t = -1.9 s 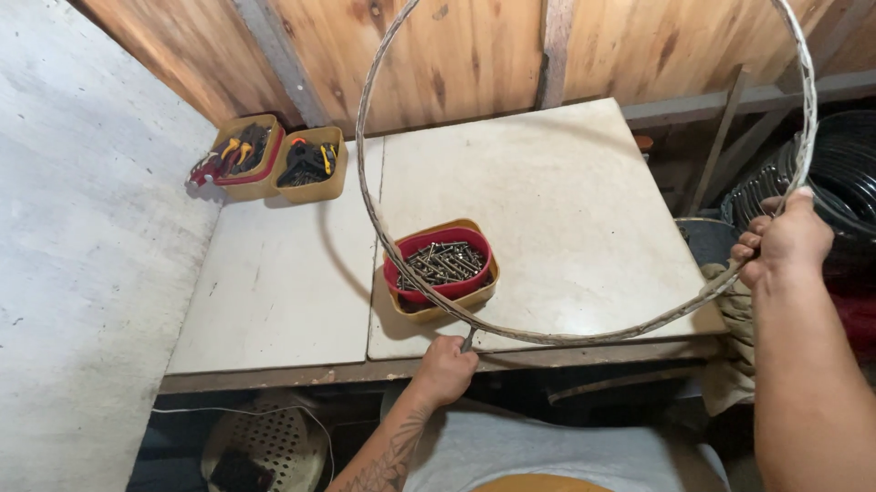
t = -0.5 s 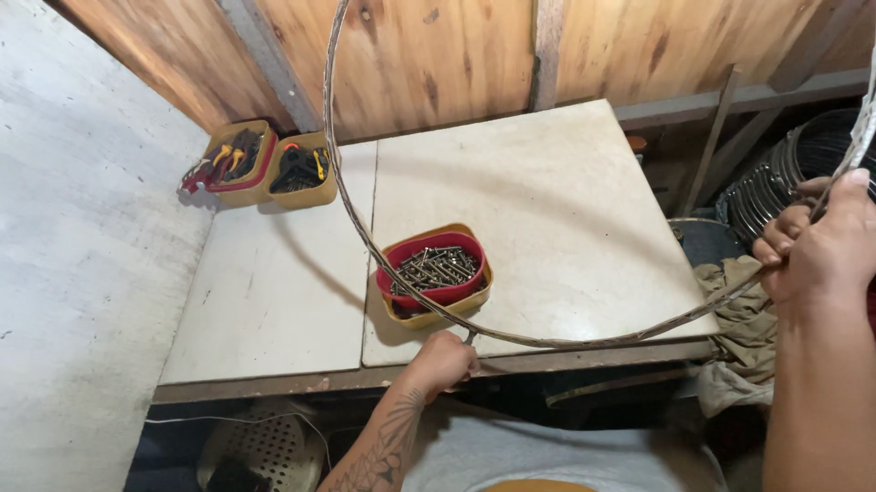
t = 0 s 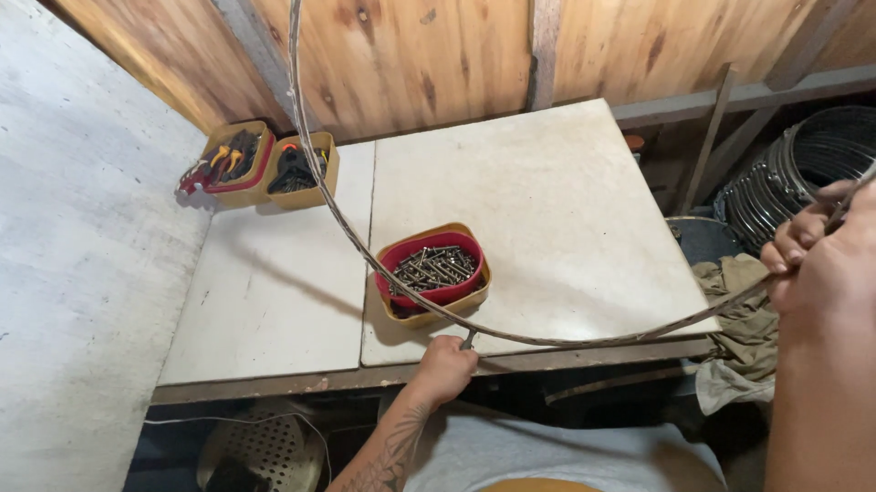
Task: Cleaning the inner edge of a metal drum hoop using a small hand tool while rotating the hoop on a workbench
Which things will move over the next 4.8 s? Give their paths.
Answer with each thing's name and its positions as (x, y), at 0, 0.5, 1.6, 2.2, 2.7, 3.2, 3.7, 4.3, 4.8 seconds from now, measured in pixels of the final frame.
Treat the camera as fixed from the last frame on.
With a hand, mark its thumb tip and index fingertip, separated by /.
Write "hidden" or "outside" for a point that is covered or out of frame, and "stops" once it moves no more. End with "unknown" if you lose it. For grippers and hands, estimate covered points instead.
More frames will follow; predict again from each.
large metal drum hoop: (591, 144) (584, 147) (594, 148) (595, 150) (590, 150) (575, 147) (572, 139) (569, 140) (566, 145)
right hand: (865, 181)/(826, 200) (813, 180)/(779, 194) (860, 178)/(821, 200) (833, 186)/(789, 202) (808, 201)/(775, 214) (804, 180)/(762, 196) (810, 160)/(762, 178) (830, 157)/(781, 175) (802, 157)/(758, 179)

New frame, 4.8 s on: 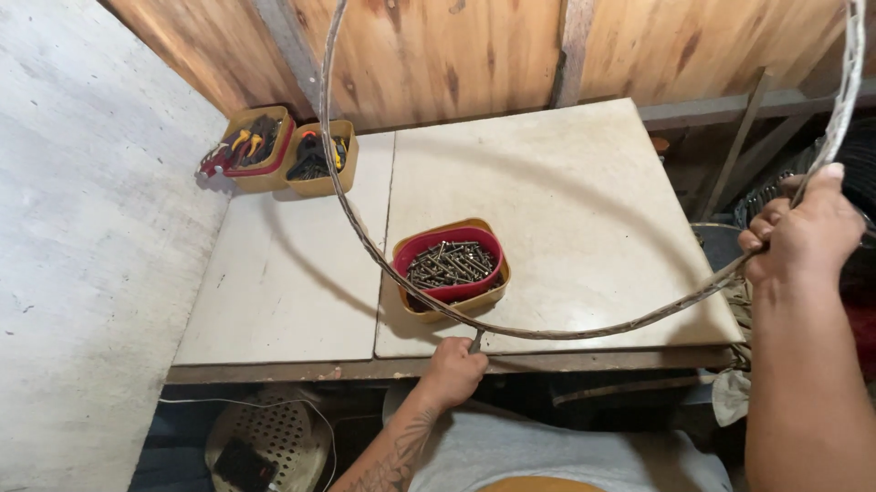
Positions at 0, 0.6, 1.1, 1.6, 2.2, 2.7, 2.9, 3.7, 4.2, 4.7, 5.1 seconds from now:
large metal drum hoop: (591, 144) (607, 136) (607, 136) (605, 135) (604, 142) (613, 141) (614, 141) (613, 139) (606, 142) (619, 143) (619, 143)
small dark metal hand tool: (475, 344) (471, 330) (474, 334) (477, 325) (474, 336) (479, 336) stops
left hand: (476, 360)/(456, 361) (479, 349)/(470, 349) (480, 352)/(474, 358) (478, 351)/(475, 351) (476, 351)/(460, 356) (487, 358)/(470, 358) (489, 358)/(469, 354) (485, 354)/(472, 351) (483, 353)/(472, 357) (491, 361)/(472, 359) (490, 361)/(478, 363)
right hand: (841, 167)/(792, 187) (857, 173)/(805, 187) (875, 175)/(817, 189) outside/(834, 191) (835, 185)/(796, 203) (870, 196)/(814, 205) outside/(818, 206) outside/(819, 209) (821, 210)/(783, 221) (852, 211)/(804, 219) outside/(823, 223)

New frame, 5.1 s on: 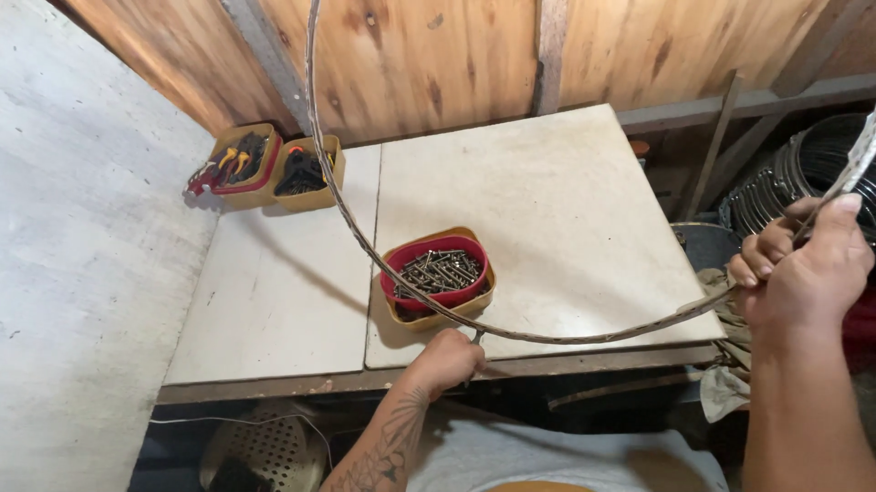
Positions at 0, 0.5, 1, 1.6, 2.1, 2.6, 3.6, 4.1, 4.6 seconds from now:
large metal drum hoop: (597, 146) (583, 143) (576, 150) (589, 146) (591, 146) (576, 150) (557, 232) (551, 237) (535, 237)
small dark metal hand tool: (476, 339) (478, 336) (476, 345) (468, 341) (469, 337) (467, 347) (343, 306) (362, 305) (359, 307)
left hand: (482, 366)/(470, 368) (481, 359)/(473, 360) (479, 359)/(462, 361) (476, 363)/(460, 363) (472, 359)/(469, 365) (472, 362)/(452, 369) (352, 312)/(348, 313) (371, 318)/(353, 307) (369, 321)/(348, 307)
right hand: (855, 199)/(794, 217) (854, 228)/(811, 238) (792, 193)/(757, 209) (826, 193)/(777, 203) (822, 197)/(776, 207) (790, 196)/(755, 212) (718, 252)/(700, 268) (723, 262)/(695, 267) (714, 262)/(688, 266)

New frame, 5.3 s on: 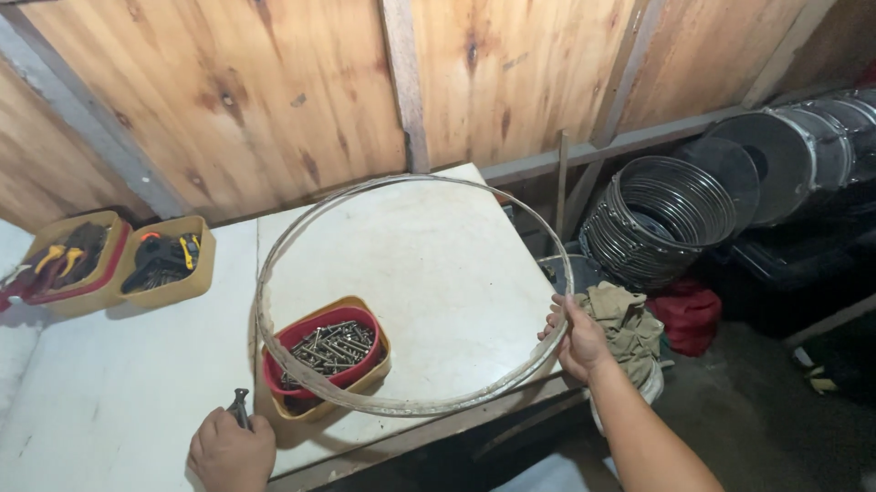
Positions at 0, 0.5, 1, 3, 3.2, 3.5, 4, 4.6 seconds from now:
right hand: (569, 294)/(552, 298) (569, 294)/(551, 298) (569, 299)/(552, 311) (586, 271)/(601, 268) (562, 283)/(573, 280) (575, 293)/(573, 290) stops

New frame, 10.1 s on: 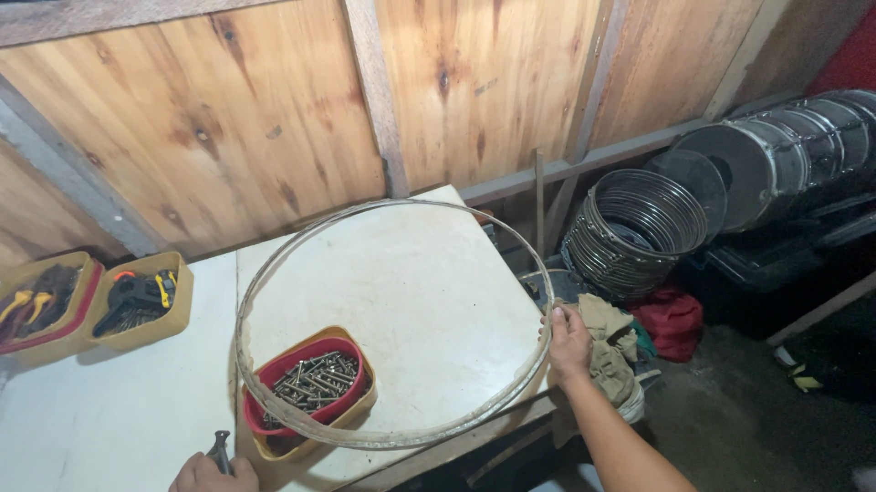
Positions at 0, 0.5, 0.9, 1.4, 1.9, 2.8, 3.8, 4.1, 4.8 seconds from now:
large metal drum hoop: (394, 321) (394, 322) (394, 321) (394, 321) (395, 321) (417, 303) (441, 215) (433, 214) (433, 211)
small dark metal hand tool: (220, 452) (220, 452) (221, 453) (221, 452) (222, 452) (210, 485) (370, 441) (372, 432) (367, 427)
left hand: (235, 462)/(212, 464) (235, 462)/(206, 458) (234, 463)/(208, 459) (236, 463)/(215, 467) (236, 462)/(217, 470) (237, 476)/(238, 477) (377, 464)/(389, 451) (383, 456)/(391, 445) (382, 449)/(376, 451)
right hand: (558, 309)/(553, 306) (558, 310)/(553, 305) (559, 309)/(553, 307) (558, 309)/(554, 307) (559, 309)/(554, 306) (547, 256)/(559, 284) (616, 181)/(600, 195) (610, 184)/(600, 183) (619, 247)/(623, 256)

